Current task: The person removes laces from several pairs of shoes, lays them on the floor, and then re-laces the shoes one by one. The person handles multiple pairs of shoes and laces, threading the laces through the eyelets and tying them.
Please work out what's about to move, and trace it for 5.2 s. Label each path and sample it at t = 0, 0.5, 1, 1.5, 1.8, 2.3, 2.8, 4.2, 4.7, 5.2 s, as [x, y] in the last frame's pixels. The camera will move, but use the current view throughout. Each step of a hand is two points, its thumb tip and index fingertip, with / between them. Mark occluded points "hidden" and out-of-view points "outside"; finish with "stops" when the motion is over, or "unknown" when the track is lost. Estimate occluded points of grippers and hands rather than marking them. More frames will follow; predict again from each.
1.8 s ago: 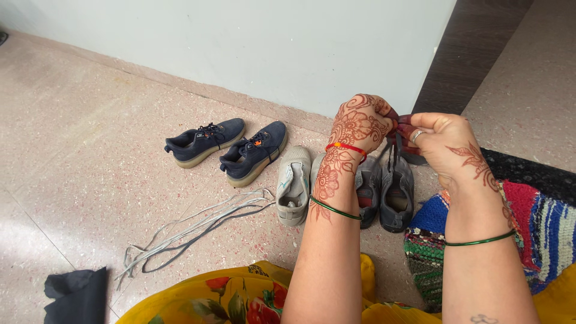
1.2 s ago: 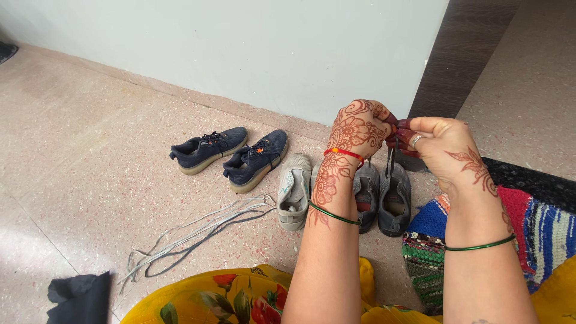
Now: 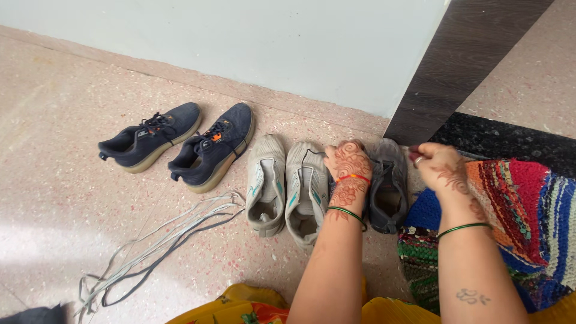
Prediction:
dark grey shoelace: [387, 155] [330, 152] [330, 151] [332, 150] [331, 149] [330, 149] [332, 150] [331, 155] [384, 165] [376, 169]
dark grey sneaker: [388, 184] [389, 188] [390, 188] [389, 188] [389, 188] [388, 187] [388, 188] [390, 189] [386, 204] [386, 204]
left hand: [362, 152]/[357, 154] [389, 167]/[376, 168] [390, 169]/[374, 166] [386, 169]/[373, 167] [388, 170]/[373, 167] [386, 171]/[372, 168] [387, 171]/[374, 168] [382, 164]/[376, 159] [378, 147]/[381, 143] [365, 142]/[366, 138]
right hand: [413, 156]/[415, 149] [390, 167]/[395, 159] [396, 172]/[391, 162] [392, 169]/[395, 163] [396, 173]/[390, 161] [398, 174]/[390, 163] [394, 174]/[392, 161] [392, 166]/[393, 165] [395, 153]/[388, 150] [387, 148]/[375, 143]

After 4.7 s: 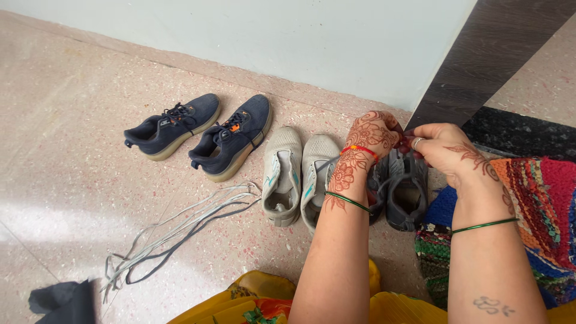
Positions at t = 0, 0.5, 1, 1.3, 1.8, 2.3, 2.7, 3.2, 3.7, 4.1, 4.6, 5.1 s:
dark grey shoelace: [402, 155] [394, 156] [383, 160] [357, 153] [367, 168] [375, 159] [367, 147] [374, 156] [379, 151] [383, 150] [380, 131] [374, 109]
left hand: [396, 136]/[399, 132] [383, 128]/[383, 124] [363, 122]/[363, 113] [345, 125]/[348, 114] [321, 114]/[332, 102] [320, 122]/[337, 97] [314, 113]/[333, 82] [318, 106]/[338, 82] [323, 100]/[346, 66] [338, 90]/[362, 63] [342, 64]/[364, 42] [328, 61]/[344, 37]
right hand: [414, 143]/[407, 139] [406, 134]/[393, 129] [385, 129]/[372, 117] [365, 134]/[349, 121] [357, 136]/[341, 117] [357, 119]/[350, 105] [352, 115]/[355, 98] [361, 109]/[361, 90] [372, 100]/[376, 84] [382, 96]/[387, 78] [390, 115]/[392, 96] [392, 158]/[400, 146]

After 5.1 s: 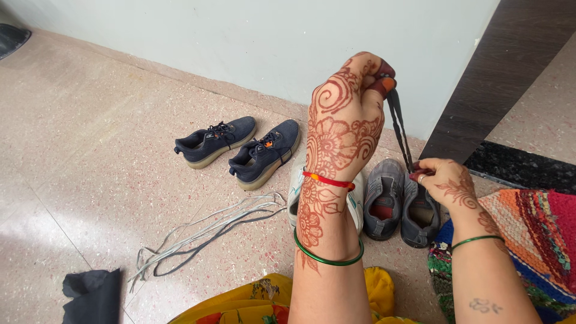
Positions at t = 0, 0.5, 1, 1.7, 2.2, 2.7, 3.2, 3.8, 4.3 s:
dark grey shoelace: [399, 128] [386, 125] [405, 176] [405, 180] [408, 175] [418, 166] [435, 142] [453, 130] [411, 191]
dark grey sneaker: [419, 207] [415, 198] [417, 196] [420, 195] [424, 198] [433, 213] stops
left hand: [373, 84]/[386, 70] [356, 65]/[359, 60] [395, 157]/[393, 152] [414, 197]/[411, 192] [418, 193]/[410, 186] [415, 154]/[408, 153] [394, 127]/[397, 120] [425, 104]/[427, 90] [430, 110]/[429, 100]
right hand: [411, 176]/[418, 166] [415, 183]/[420, 174] [426, 185]/[425, 179] [430, 187]/[431, 183] [426, 187]/[425, 180] [425, 177]/[426, 169] [440, 152]/[434, 145] [458, 147]/[451, 136] [455, 156]/[445, 145]

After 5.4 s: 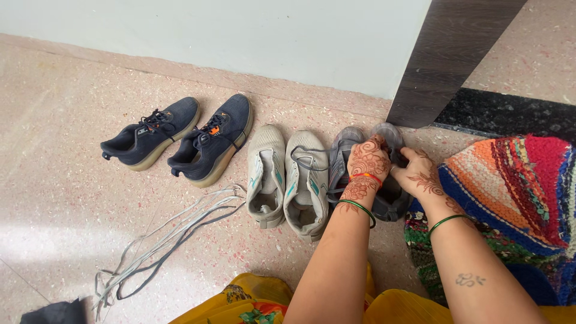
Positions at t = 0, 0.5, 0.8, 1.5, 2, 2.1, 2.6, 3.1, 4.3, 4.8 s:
dark grey shoelace: [322, 167] [318, 163] [318, 162] [317, 163] [316, 164] [316, 164] [319, 150] [320, 151] [322, 151] [400, 151]
right hand: [393, 167]/[402, 149] [406, 156]/[405, 150] [406, 155]/[404, 150] [401, 164]/[401, 151] [404, 168]/[399, 151] [402, 169]/[398, 151] [398, 171]/[394, 153] [402, 168]/[401, 152] [402, 158]/[407, 149] [418, 152]/[422, 151]

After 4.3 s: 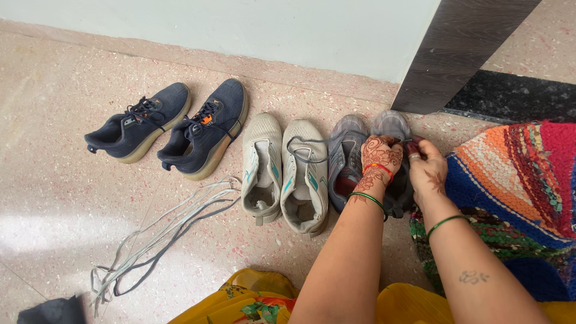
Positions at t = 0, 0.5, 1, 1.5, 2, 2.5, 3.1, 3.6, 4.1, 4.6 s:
dark grey shoelace: [324, 142] [407, 142] [406, 145] stops
left hand: [399, 144]/[395, 141] [399, 145]/[395, 139] [399, 146]/[394, 142] [385, 142]/[381, 132] [382, 151]/[382, 133] [387, 153]/[380, 133] [386, 156]/[377, 132] [391, 159]/[377, 133] stops
right hand: [410, 150]/[415, 139] [427, 143]/[431, 142] [409, 147]/[413, 144] [408, 148]/[419, 141] [419, 144]/[426, 140] [416, 144]/[423, 145] [409, 145]/[418, 141] [408, 145]/[420, 141] [420, 145]/[428, 142] [421, 144]/[427, 142]

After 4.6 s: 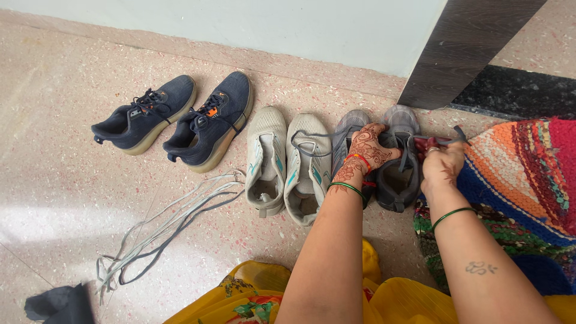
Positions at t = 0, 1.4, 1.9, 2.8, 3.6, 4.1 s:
dark grey shoelace: [410, 142] [422, 138] [420, 138] [427, 137] stops
right hand: [430, 139]/[436, 137] [422, 135]/[425, 138] [427, 137]/[432, 138] [420, 141]/[426, 143] [425, 138]/[432, 140] [423, 139]/[428, 138]

